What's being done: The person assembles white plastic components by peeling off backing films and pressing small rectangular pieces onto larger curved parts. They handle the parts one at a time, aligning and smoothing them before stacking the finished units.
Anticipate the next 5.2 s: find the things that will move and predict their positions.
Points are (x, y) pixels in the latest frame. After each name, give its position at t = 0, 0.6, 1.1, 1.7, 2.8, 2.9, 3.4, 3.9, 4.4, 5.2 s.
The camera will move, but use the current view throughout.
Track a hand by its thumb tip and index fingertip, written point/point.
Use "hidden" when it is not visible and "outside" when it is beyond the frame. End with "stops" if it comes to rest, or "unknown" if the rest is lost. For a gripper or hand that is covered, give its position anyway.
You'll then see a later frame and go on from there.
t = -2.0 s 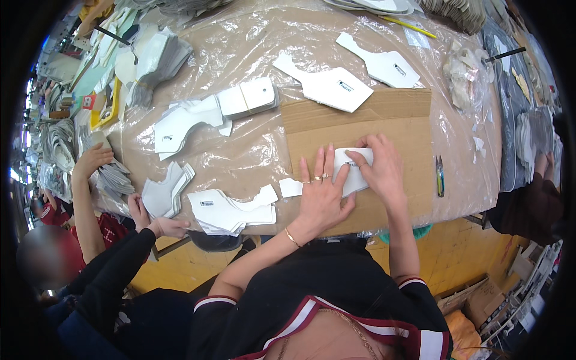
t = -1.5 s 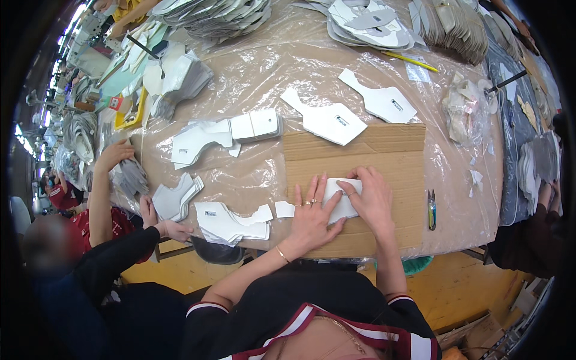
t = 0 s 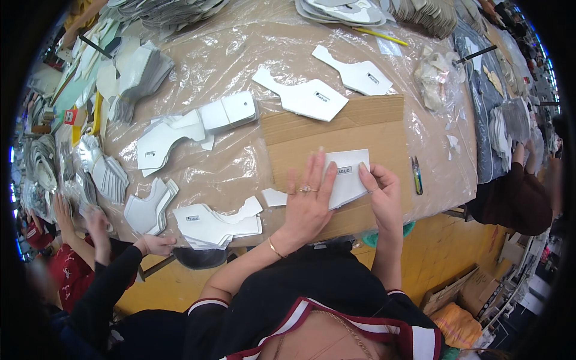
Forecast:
white curved shoe panel with logo: (344, 178) (378, 154) (372, 159) (311, 180) (178, 133) (146, 125) (178, 126) (196, 173) stops
left hand: (335, 200)/(331, 164) (317, 161)/(317, 129) (330, 149)/(333, 122) (291, 177)/(287, 172) (158, 146)/(158, 140) (135, 148)/(136, 141) (179, 149)/(179, 136) (208, 190)/(219, 185) (186, 172)/(149, 150) (168, 154)/(137, 125)
right hand: (361, 167)/(354, 170) (415, 145)/(417, 142) (384, 152)/(399, 142) (341, 155)/(337, 149) (319, 151)/(315, 140) (322, 150)/(318, 140) (310, 149)/(307, 136) (268, 170)/(267, 145) (253, 160)/(252, 150) (298, 123)/(306, 108)

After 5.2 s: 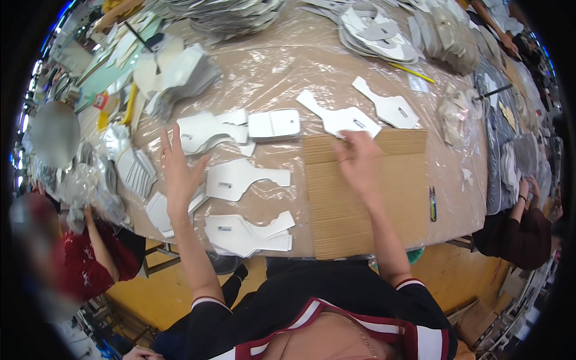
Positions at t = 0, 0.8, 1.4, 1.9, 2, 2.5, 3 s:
white curved shoe panel with logo: (347, 121) (404, 168) (360, 193) (378, 193) (379, 192) (377, 192) (374, 192)
left hand: (204, 158)/(177, 124) (371, 221)/(379, 193) (325, 199)/(335, 202) (351, 213)/(351, 210) (353, 213)/(353, 210) (349, 212)/(350, 208) (344, 213)/(347, 208)
right hand: (335, 147)/(343, 134) (412, 196)/(417, 181) (347, 215)/(350, 206) (357, 219)/(360, 210) (358, 219)/(360, 209) (355, 217)/(358, 208) (354, 216)/(355, 208)

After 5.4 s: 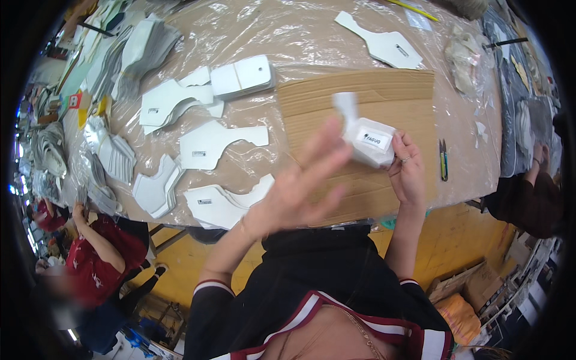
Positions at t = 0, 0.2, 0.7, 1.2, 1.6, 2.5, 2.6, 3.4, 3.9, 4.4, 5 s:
white curved shoe panel with logo: (367, 140) (380, 140) (369, 147) (312, 200) (366, 162) (361, 162) stops
left hand: (339, 194)/(351, 148) (337, 128)/(348, 91) (352, 157)/(343, 130) (302, 210)/(284, 174) (332, 162)/(339, 149) (354, 195)/(360, 169) (355, 193)/(360, 169) (350, 192)/(357, 175) (349, 192)/(357, 178) (352, 193)/(358, 178) (353, 195)/(359, 176)
right hand: (394, 135)/(384, 136) (414, 140)/(405, 139) (389, 150)/(381, 146) (349, 166)/(341, 167) (377, 146)/(374, 142) (388, 164)/(404, 131) (387, 168)/(403, 137) (384, 171)/(383, 159) (393, 165)/(393, 159) (374, 156)/(381, 152) (379, 157)/(382, 147)

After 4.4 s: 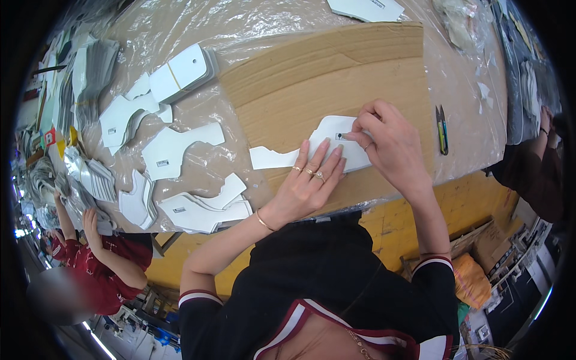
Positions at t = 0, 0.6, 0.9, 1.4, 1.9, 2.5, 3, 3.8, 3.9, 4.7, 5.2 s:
white curved shoe panel with logo: (335, 144) (336, 143) (338, 142) (339, 142) (338, 140) (338, 142) (339, 140) (281, 173) (283, 172) (209, 186) (200, 185)
left hand: (335, 176)/(339, 160) (337, 178)/(340, 157) (341, 179)/(340, 156) (348, 180)/(346, 150) (344, 183)/(347, 149) (341, 188)/(344, 149) (344, 187)/(342, 143) (266, 166)/(270, 140) (263, 164)/(268, 141) (179, 194)/(181, 153) (180, 189)/(170, 150)
right hand: (354, 134)/(362, 129) (361, 135)/(363, 122) (371, 129)/(375, 115) (374, 123)/(379, 115) (363, 146)/(364, 123) (358, 156)/(366, 133) (370, 139)/(388, 115) (322, 178)/(325, 166) (330, 176)/(333, 167) (256, 133)/(208, 125) (261, 143)/(213, 117)

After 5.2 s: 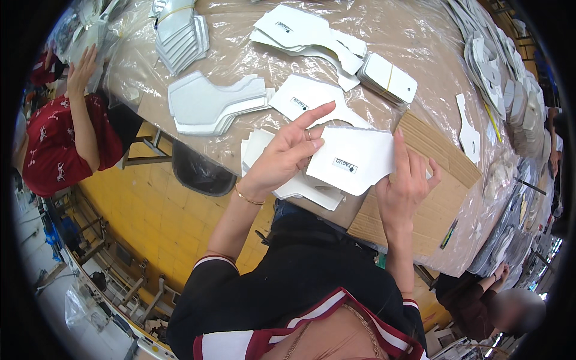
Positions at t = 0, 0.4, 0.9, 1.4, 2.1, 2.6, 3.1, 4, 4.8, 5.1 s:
white curved shoe panel with logo: (353, 158) (332, 145) (312, 98) stops
white curved shoe panel with logo: (469, 139) (469, 139) (469, 139) (464, 133) (474, 138) (424, 187) (410, 178) (413, 181) (413, 195) (414, 194)
small rectangular logo label: (473, 147) (473, 147) (473, 147) (471, 145) (454, 164) (433, 184) (418, 177) hidden (418, 193) (418, 193)
left hand: (323, 143)/(334, 108) (301, 124)/(311, 97) (260, 100)/(253, 73) (362, 169)/(376, 150) (396, 194)/(411, 182) (395, 201)/(410, 191) (385, 213)/(406, 190) (410, 201)/(408, 198) (385, 214)/(408, 195) (384, 214)/(407, 194)
right hand: (392, 168)/(397, 131) (354, 175)/(368, 133) (346, 117)/(356, 95) (452, 142)/(478, 134) (477, 142)/(494, 131) (440, 180)/(450, 165) (421, 191)/(434, 186) (409, 212)/(421, 201) (425, 201)/(429, 192) (426, 202)/(429, 193)

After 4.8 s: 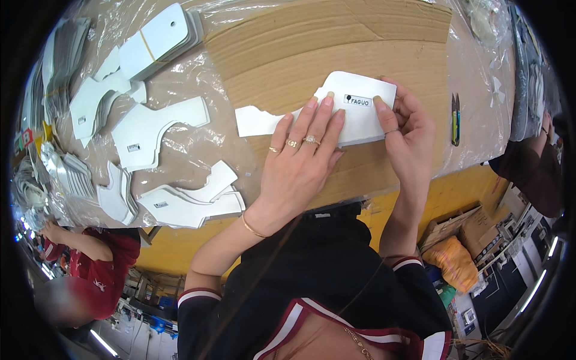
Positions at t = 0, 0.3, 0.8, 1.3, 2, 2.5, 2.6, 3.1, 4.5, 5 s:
white curved shoe panel with logo: (349, 110) (351, 106) (325, 133) (314, 136) (350, 136) (312, 196) (295, 176) (283, 136) (281, 155) (195, 194)
small rectangular logo label: (357, 101) (359, 100) hidden hidden (356, 151) (315, 143) (306, 142) (268, 136) (298, 129) (359, 121)
left hand: (332, 155)/(340, 115) (329, 158)/(337, 116) (335, 173)/(328, 154) (327, 180)/(331, 167) (316, 157)/(316, 149) (351, 203)/(332, 190) (327, 174)/(312, 178) (254, 134)/(259, 154) (270, 138)/(284, 131) (153, 193)/(170, 154)
right hand: (380, 103)/(381, 83) (378, 105)/(380, 84) (362, 171)/(355, 141) (346, 170)/(347, 152) (377, 107)/(372, 98) (330, 167)/(325, 161) (313, 145)/(307, 145) (321, 90)/(337, 98) (322, 111)/(329, 97) (371, 111)/(371, 109)

